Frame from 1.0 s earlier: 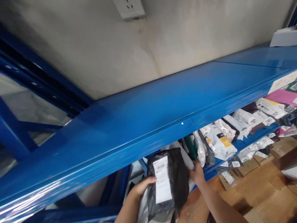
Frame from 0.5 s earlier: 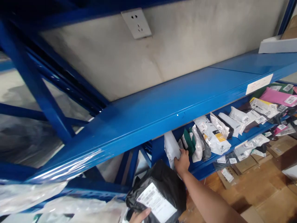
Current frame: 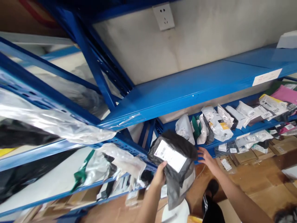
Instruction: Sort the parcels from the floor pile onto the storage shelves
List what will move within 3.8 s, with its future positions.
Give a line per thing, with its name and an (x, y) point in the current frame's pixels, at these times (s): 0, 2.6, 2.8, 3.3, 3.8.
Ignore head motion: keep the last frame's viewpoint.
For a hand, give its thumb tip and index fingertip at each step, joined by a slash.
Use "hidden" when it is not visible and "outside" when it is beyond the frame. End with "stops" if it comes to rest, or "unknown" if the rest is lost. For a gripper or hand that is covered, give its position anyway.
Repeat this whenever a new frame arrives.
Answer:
black mailer with white label: (173, 155) (210, 134) (210, 133) (180, 132) (183, 129)
pale grey-white mailer: (184, 129) (183, 131) (180, 133) (166, 143) (167, 143)
crumpled grey mailer: (180, 187) (176, 165) stops
left hand: (168, 161)/(169, 158) (186, 144)/(184, 145) (178, 148)/(178, 152) (161, 158)/(162, 160) (163, 157)/(164, 159)
right hand: (201, 151)/(198, 147) (219, 140)/(218, 138) (218, 140)/(216, 138) (180, 135)/(188, 137) (178, 136)/(189, 131)

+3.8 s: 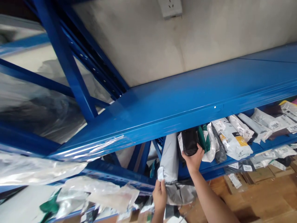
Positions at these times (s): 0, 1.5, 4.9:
pale grey-white mailer: (169, 158) (176, 150) hidden
left hand: (163, 179)/(165, 180) (178, 173)/(173, 163) unknown
right hand: (183, 151)/(196, 144) (196, 140)/(198, 147) (243, 152)/(250, 152)

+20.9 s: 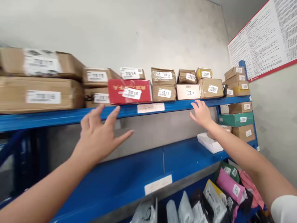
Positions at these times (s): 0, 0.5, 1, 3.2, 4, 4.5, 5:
small brown cardboard box labelled 7010: (187, 77) (187, 77) (187, 77) (187, 77) (181, 76) (180, 75) (196, 57)
right hand: (191, 113)/(190, 105) (220, 93)/(226, 86) (175, 89)/(175, 72) (186, 102)/(192, 95) (171, 74)/(185, 69) (172, 75)/(185, 68) (194, 50)/(201, 48)

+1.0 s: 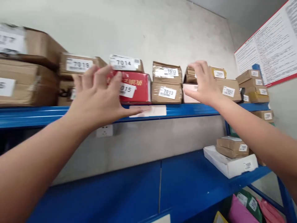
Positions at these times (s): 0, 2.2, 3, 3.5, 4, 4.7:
small brown cardboard box labelled 7010: (191, 74) (191, 74) (189, 76) (189, 76) (208, 56) (210, 66)
left hand: (144, 104)/(119, 74) (121, 126)/(127, 92) (168, 101)/(160, 81) (185, 76)/(168, 66) unknown
right hand: (182, 89)/(185, 67) (196, 105)/(204, 97) (178, 73)/(194, 69) (179, 74)/(194, 68) (207, 45)/(216, 43) (206, 64)/(218, 53)

